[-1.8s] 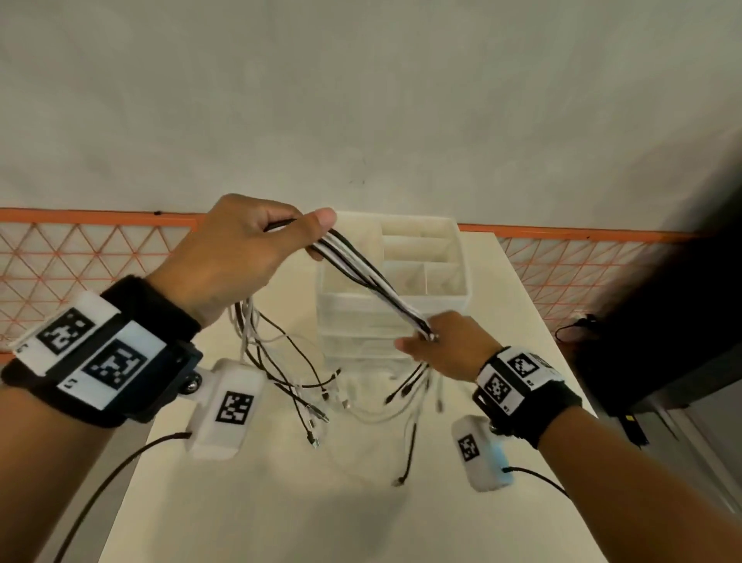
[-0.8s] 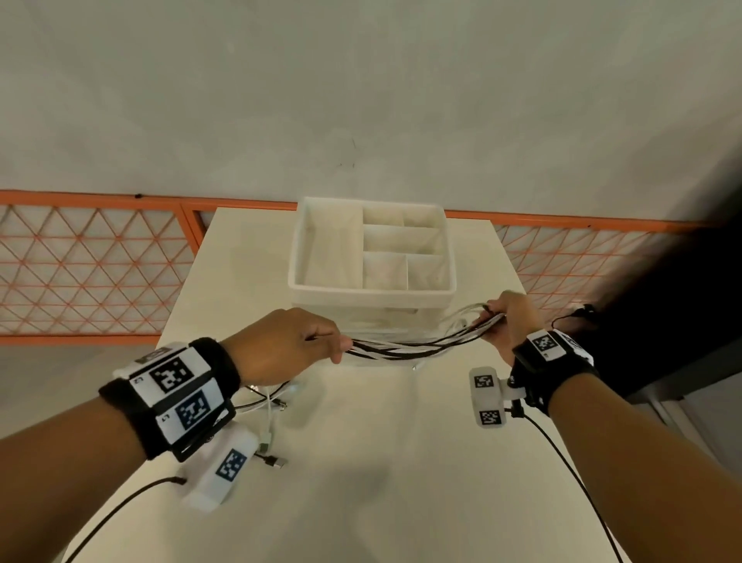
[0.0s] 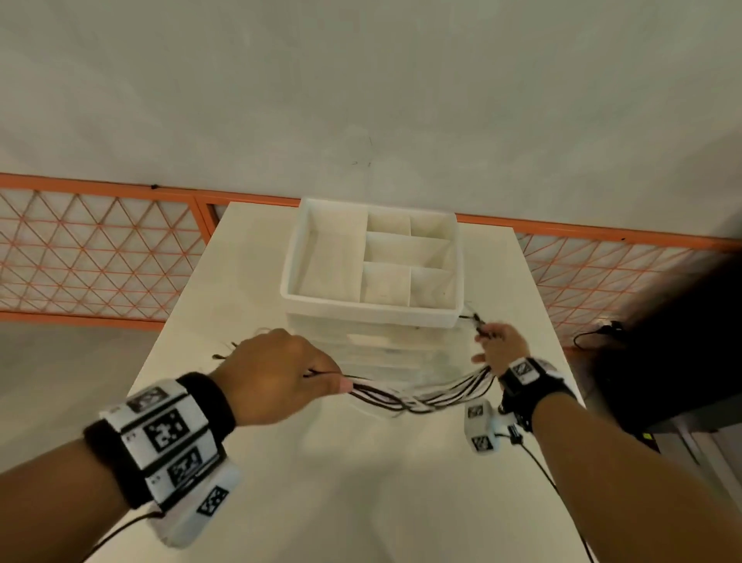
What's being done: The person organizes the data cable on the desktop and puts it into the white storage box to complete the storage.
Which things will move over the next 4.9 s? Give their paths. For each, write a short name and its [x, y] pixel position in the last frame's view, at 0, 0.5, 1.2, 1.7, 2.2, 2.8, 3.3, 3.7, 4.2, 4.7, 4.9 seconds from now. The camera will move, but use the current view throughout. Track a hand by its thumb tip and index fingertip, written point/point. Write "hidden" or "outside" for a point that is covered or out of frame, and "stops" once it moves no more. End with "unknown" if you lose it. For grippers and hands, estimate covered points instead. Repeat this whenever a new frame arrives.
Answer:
bundle of black and white data cables: [400, 402] [401, 406] [370, 444] [370, 381] [396, 417] [400, 424] [401, 417] [398, 416] [402, 415] [410, 407] [405, 408]
left hand: [353, 378]/[344, 386] [391, 387]/[366, 394] [246, 387]/[236, 402] [289, 386]/[285, 404] [241, 306]/[297, 349] [310, 332]/[324, 359] [298, 345]/[309, 354] [306, 340]/[321, 358] [313, 332]/[313, 357] [295, 327]/[305, 334] [292, 316]/[290, 335]
right hand: [487, 339]/[482, 332] [367, 436]/[369, 404] [412, 459]/[404, 404] [328, 373]/[311, 350] [327, 360]/[317, 332] [283, 395]/[271, 385] [303, 383]/[305, 353] [289, 393]/[306, 335] [278, 388]/[280, 355] [326, 363]/[324, 377] [315, 369]/[313, 367]

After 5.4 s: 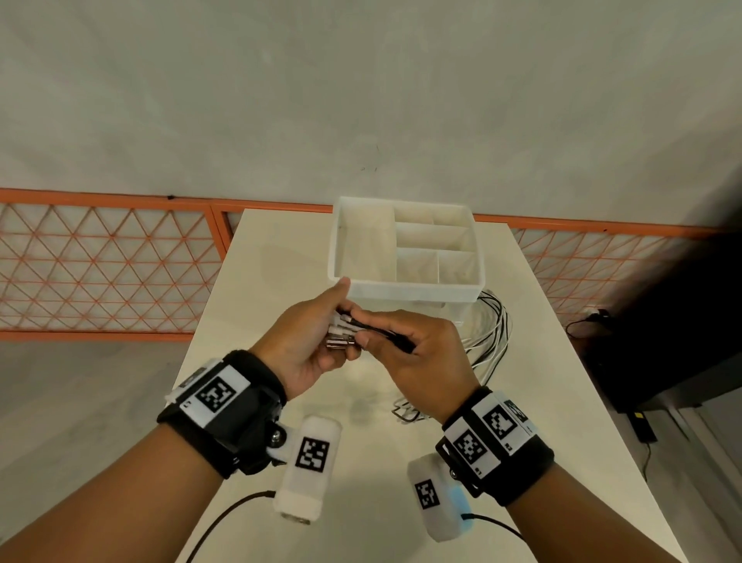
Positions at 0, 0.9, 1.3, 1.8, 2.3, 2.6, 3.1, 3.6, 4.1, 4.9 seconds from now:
bundle of black and white data cables: [464, 354] [418, 354] [410, 336] [408, 313] [398, 306] [389, 250] [344, 310] [376, 316] [339, 293] [356, 305]
left hand: [350, 278]/[362, 314] [333, 293]/[337, 317] [394, 288]/[375, 353] [366, 277]/[348, 323] [355, 256]/[348, 300] [338, 225]/[362, 276] [355, 234]/[366, 285] [418, 323]/[406, 346] [351, 216]/[362, 262] [369, 306]/[368, 325]
right hand: [366, 332]/[359, 309] [373, 346]/[388, 370] [369, 334]/[368, 326] [427, 307]/[406, 331] [419, 306]/[393, 324] [417, 272]/[395, 286] [374, 324]/[360, 301] [403, 286]/[378, 278] [357, 380]/[365, 375] [428, 288]/[424, 302]

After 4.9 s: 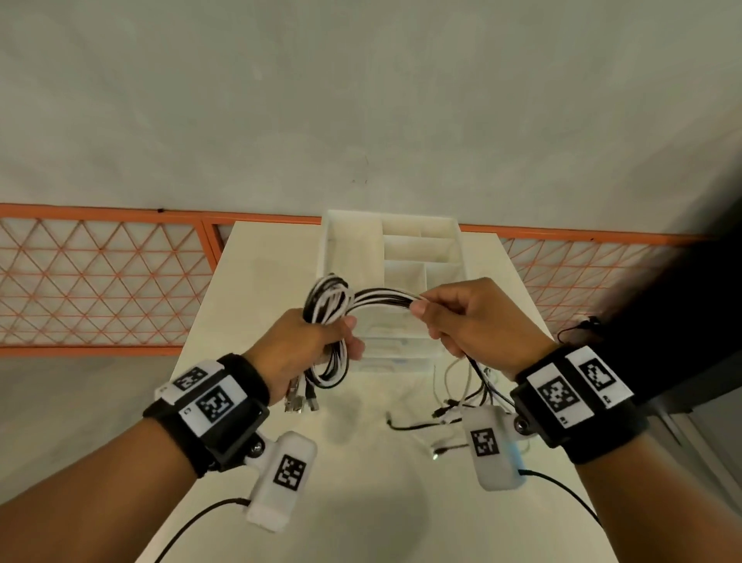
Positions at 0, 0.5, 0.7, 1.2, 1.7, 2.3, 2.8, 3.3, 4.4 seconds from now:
bundle of black and white data cables: [342, 319] [334, 331] [325, 335] [325, 330] [292, 297] [307, 321] [345, 318] [336, 323] [339, 311]
left hand: [356, 320]/[355, 339] [385, 284]/[391, 323] [352, 296]/[352, 314] [353, 299]/[353, 320] [322, 245]/[319, 269] [356, 283]/[351, 300] [365, 333]/[345, 347] [374, 268]/[378, 313] [362, 328]/[369, 327]
right hand: [413, 301]/[410, 315] [348, 338]/[332, 314] [370, 336]/[355, 307] [337, 320]/[364, 241] [356, 385]/[326, 382] [383, 348]/[400, 363] [387, 309]/[390, 308] [375, 295]/[366, 305] [356, 305]/[358, 239]

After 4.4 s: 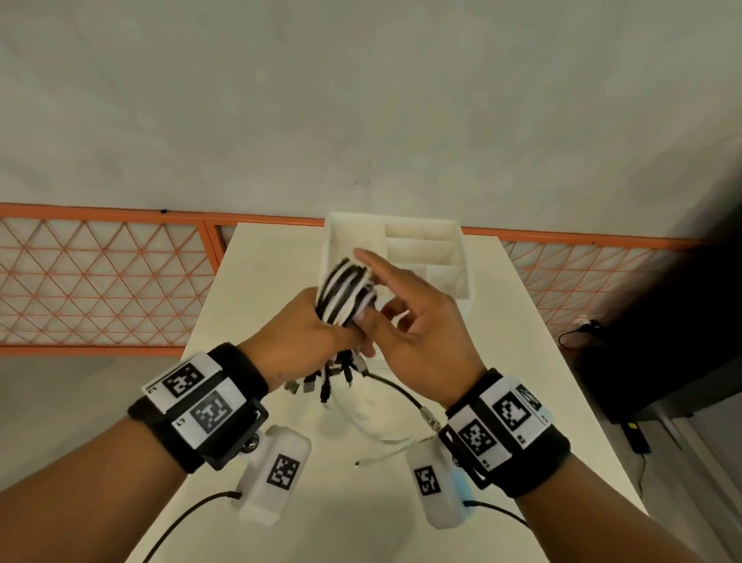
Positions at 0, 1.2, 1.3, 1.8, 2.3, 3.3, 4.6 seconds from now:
bundle of black and white data cables: [343, 313] [350, 316] [349, 320] [325, 319] [322, 320] [327, 317] [343, 329]
left hand: [365, 330]/[373, 329] [381, 334]/[375, 338] [376, 342]/[373, 346] [368, 294]/[361, 309] [366, 271]/[375, 297] [365, 294]/[368, 300] [349, 320]/[344, 314]
right hand: [360, 307]/[363, 241] [365, 341]/[377, 325] [368, 349]/[381, 324] [403, 292]/[392, 296] [342, 315]/[332, 306] [346, 330]/[349, 325] [334, 373]/[346, 299]

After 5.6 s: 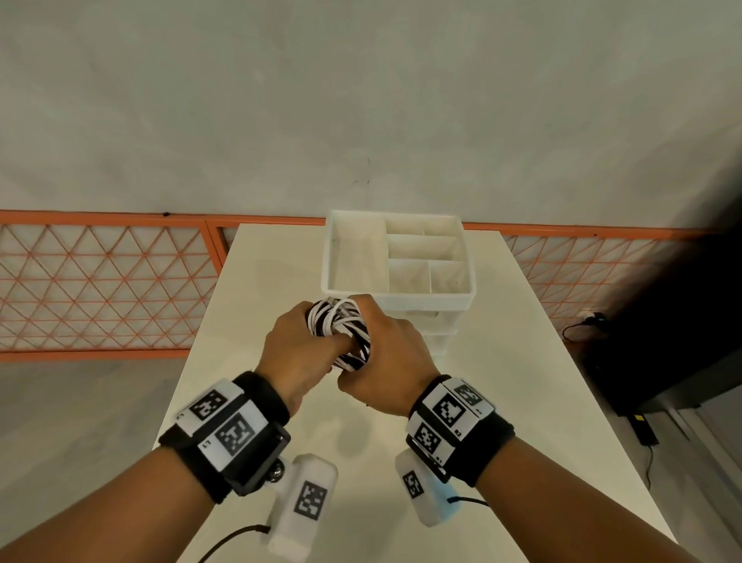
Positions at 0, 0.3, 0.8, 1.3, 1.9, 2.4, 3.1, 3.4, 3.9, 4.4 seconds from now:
bundle of black and white data cables: [341, 331] [352, 332] [347, 342] [351, 345] [422, 352] [420, 347] [378, 370] [378, 378] [393, 376] [382, 350]
translucent white storage box drawer: hidden hidden hidden hidden [395, 373] [387, 372] [387, 372] [387, 372] [387, 372] [386, 351]
left hand: [350, 344]/[345, 319] [357, 325]/[359, 321] [358, 358]/[349, 334] [349, 349]/[349, 335] [398, 355]/[396, 350] [404, 379]/[405, 400] [366, 396]/[361, 390] [374, 380]/[380, 372] [382, 377]/[381, 380] [374, 371]/[370, 342]
right hand: [343, 371]/[341, 311] [354, 370]/[352, 309] [349, 384]/[344, 324] [352, 382]/[345, 325] [419, 384]/[424, 333] [420, 379]/[420, 324] [400, 390]/[369, 343] [384, 402]/[365, 360] [401, 424]/[394, 401] [394, 367]/[396, 366]

